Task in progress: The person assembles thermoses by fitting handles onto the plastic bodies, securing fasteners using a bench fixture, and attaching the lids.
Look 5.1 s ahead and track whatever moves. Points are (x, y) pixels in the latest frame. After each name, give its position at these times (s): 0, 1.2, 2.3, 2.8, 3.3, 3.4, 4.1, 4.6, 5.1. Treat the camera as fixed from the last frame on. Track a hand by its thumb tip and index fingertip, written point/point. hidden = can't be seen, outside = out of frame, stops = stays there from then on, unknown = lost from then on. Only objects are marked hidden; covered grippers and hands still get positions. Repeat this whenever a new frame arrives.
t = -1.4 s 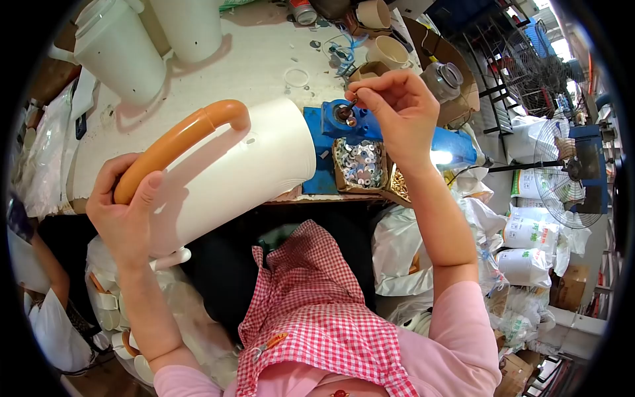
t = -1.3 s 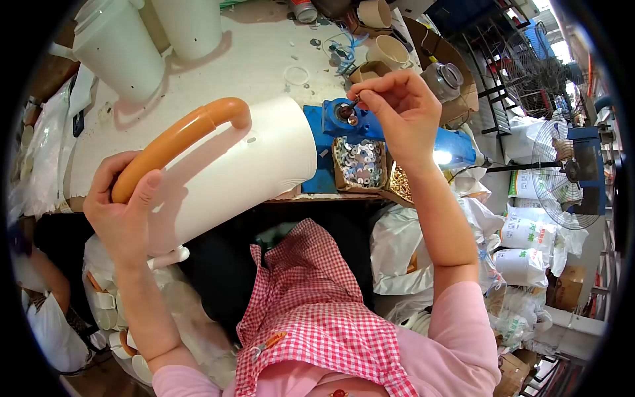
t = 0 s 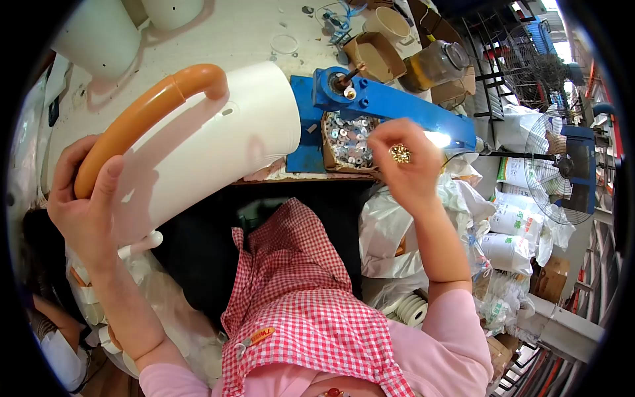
white thermos body with orange handle: (198, 149) (285, 93) (255, 97) (245, 90) (244, 87) (245, 88) (252, 97) (207, 75) (254, 223)
left hand: (114, 155)/(97, 143) (240, 29)/(205, 6) (379, 55)/(346, 43) (384, 53)/(345, 36) (392, 57)/(354, 40) (380, 62)/(347, 40) (378, 66)/(344, 45) (340, 45)/(312, 29) (347, 278)/(332, 265)
right hand: (370, 134)/(375, 132) (416, 101)/(392, 77) (403, 90)/(375, 78) (396, 87)/(372, 75) (395, 87)/(371, 77) (396, 86)/(373, 77) (401, 89)/(377, 83) (432, 169)/(441, 158) (379, 326)/(388, 330)

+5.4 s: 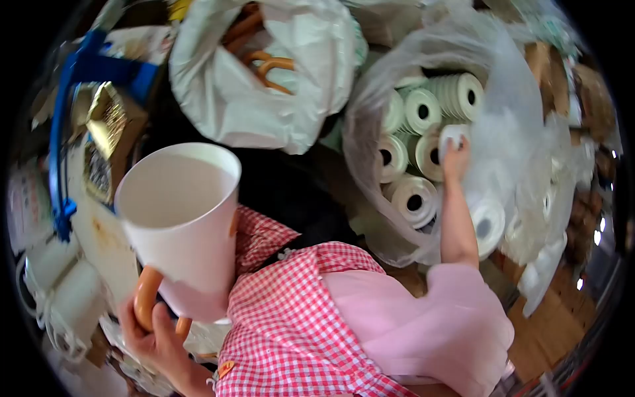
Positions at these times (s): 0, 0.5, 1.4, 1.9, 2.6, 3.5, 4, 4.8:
white thermos body with orange handle: (189, 238) (197, 240) (148, 293) (154, 328) (124, 352) (124, 352) (124, 352) hidden
white round thermos cap: (453, 139) (171, 163) (130, 184) (122, 253) (134, 327) (134, 327) (134, 327) hidden
white thermos body with loop handle: (75, 303) (75, 303) (75, 303) (75, 303) (75, 303) (197, 254) (196, 240) (195, 243)
left hand: (155, 305)/(142, 292) (191, 332)/(172, 322) (194, 339)/(171, 335) (164, 378)/(142, 375) (82, 346)/(74, 359) (137, 338)/(124, 330) (147, 309)/(138, 300) (140, 312)/(133, 305)
right hand: (449, 138)/(462, 135) (173, 247)/(130, 197) (117, 286)/(106, 248) (38, 228)/(55, 202) (114, 192)/(122, 196) (177, 194)/(192, 177) (113, 114)/(115, 107) (45, 220)/(42, 221)

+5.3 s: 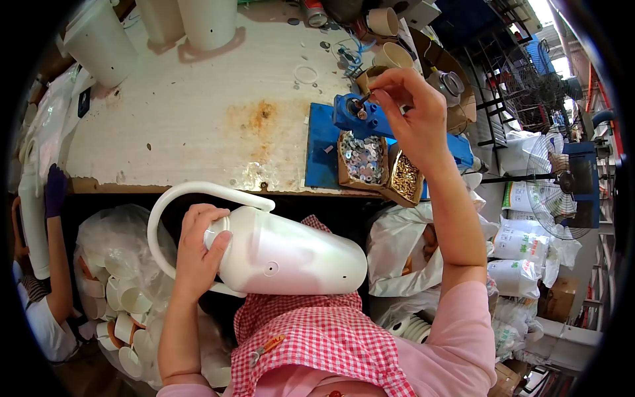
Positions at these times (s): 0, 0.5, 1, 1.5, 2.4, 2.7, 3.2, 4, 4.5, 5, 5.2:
white thermos body with loop handle: (288, 255) (287, 254) (286, 256) (286, 260) (288, 264) (288, 260) (280, 265) (337, 112) (373, 125) (369, 123) (358, 119)
small metal washer: hidden hidden hidden (349, 153) (374, 159) (375, 89) hidden hidden hidden hidden hidden
left hand: (227, 236)/(223, 215) (228, 234)/(225, 214) (227, 233)/(225, 213) (233, 233)/(230, 214) (233, 249)/(226, 227) (233, 245)/(226, 223) (212, 253)/(216, 236) (240, 58)/(254, 54) (301, 68)/(314, 68) (364, 70)/(365, 52) (390, 96)/(386, 75)
right hand: (381, 91)/(382, 83) (386, 92)/(384, 89) (386, 89)/(386, 78) (355, 160)/(353, 155) (379, 158)/(382, 153) (385, 94)/(389, 92) (411, 153)/(412, 150) (436, 135)/(443, 122) (457, 146)/(462, 133) (454, 145)/(456, 136) (489, 202)/(479, 195)

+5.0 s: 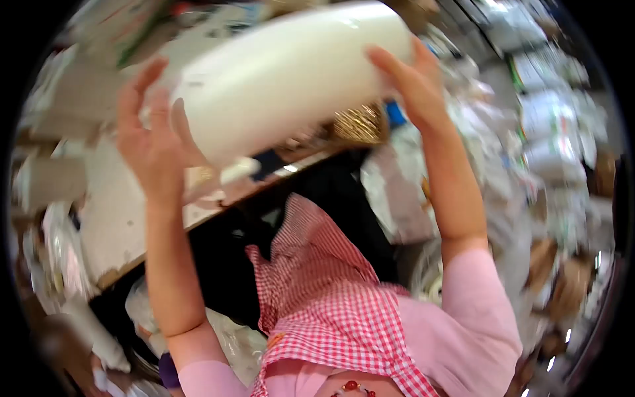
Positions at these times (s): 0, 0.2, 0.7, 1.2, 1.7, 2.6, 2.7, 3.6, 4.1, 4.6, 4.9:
white thermos body with loop handle: (288, 79) (306, 85) (302, 83) (308, 79) (297, 81) (246, 102) (240, 103) (233, 128) (226, 121) (211, 119) (208, 114)
orange plastic handle: hidden hidden (430, 170) (466, 177) (355, 266) (343, 250) (346, 245) (245, 81) (206, 70) (193, 61) (192, 64)
left hand: (160, 85)/(159, 62) (225, 67)/(214, 47) (214, 68)/(209, 53) (219, 65)/(209, 50) (229, 90)/(201, 58) (217, 113)/(186, 75) (214, 114)/(184, 75) stops
right hand: (370, 52)/(373, 38) (478, 100)/(460, 96) (431, 173)/(433, 169) (459, 175)/(468, 174) (365, 247)/(358, 236) (338, 247)/(336, 214) (327, 183)/(326, 165) (177, 62)/(203, 71) (169, 96)/(199, 58) (179, 94)/(205, 57) (184, 89)/(202, 58)

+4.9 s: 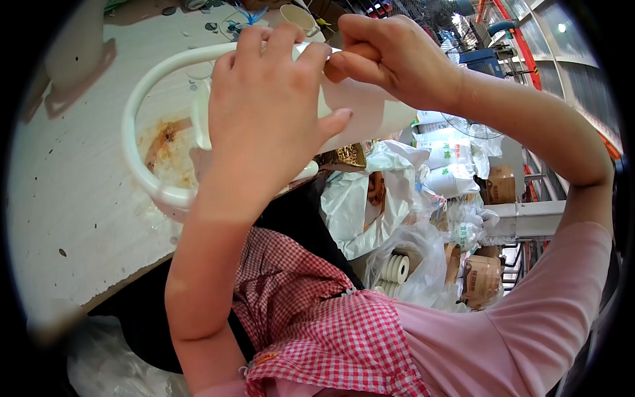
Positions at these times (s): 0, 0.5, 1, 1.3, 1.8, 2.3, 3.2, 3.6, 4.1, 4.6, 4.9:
white thermos body with loop handle: (327, 104) (365, 97) (385, 103) (296, 201) (192, 217) (188, 211) (189, 205) (189, 198) (192, 197) (211, 156) (341, 115)
orange plastic handle: (359, 55) (407, 55) (398, 24) outside (62, 174) (29, 199) (31, 178) (34, 180) (40, 177) hidden outside
small brass rivet: hidden hidden hidden hidden (368, 135) (331, 74) hidden hidden hidden hidden hidden
small metal washer: hidden hidden hidden hidden hidden hidden (289, 133) (312, 137) (331, 61) (334, 69) hidden
left hand: (330, 104)/(322, 54) (397, 87)/(375, 39) (396, 35)/(363, 15) unknown
right hand: (331, 66)/(362, 56) (419, 81)/(399, 80) (386, 129)/(386, 133) (335, 141)/(337, 137) (372, 140)/(373, 139) (342, 73)/(337, 69) (294, 139)/(290, 132) (319, 142)/(317, 136) (342, 69)/(348, 70) (349, 82)/(353, 77) (408, 79)/(387, 76)

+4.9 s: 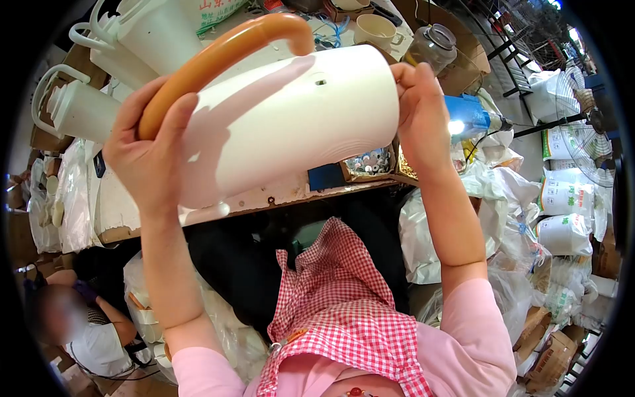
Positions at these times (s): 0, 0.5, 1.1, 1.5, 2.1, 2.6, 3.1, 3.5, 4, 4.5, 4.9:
white thermos body with loop handle: (283, 124) (300, 113) (296, 129) (292, 141) (312, 140) (303, 139) (317, 139) (313, 153) (261, 202) (386, 317) (407, 301)
orange plastic handle: (216, 58) (231, 54) (245, 56) (281, 36) (303, 60) (304, 60) (305, 65) (308, 71) (169, 180) (371, 309) (389, 294)
left hand: (188, 96)/(169, 81) (191, 88)/(176, 75) (216, 80)/(208, 78) (304, 42)/(281, 40) (320, 63)/(298, 68) (325, 72)/(296, 70) (327, 80)/(292, 75) (316, 73)/(315, 77) (219, 141)/(218, 132) (385, 314)/(382, 297) (405, 302)/(401, 274)
right hand: (400, 76)/(380, 77) (375, 85)/(359, 79) (363, 84)/(346, 83) (359, 84)/(345, 79) (353, 83)/(345, 79) (352, 81)/(343, 81) (369, 86)/(355, 84) (341, 107)/(323, 92) (488, 250)/(496, 246) (441, 228)/(446, 224) (440, 221)/(447, 217)

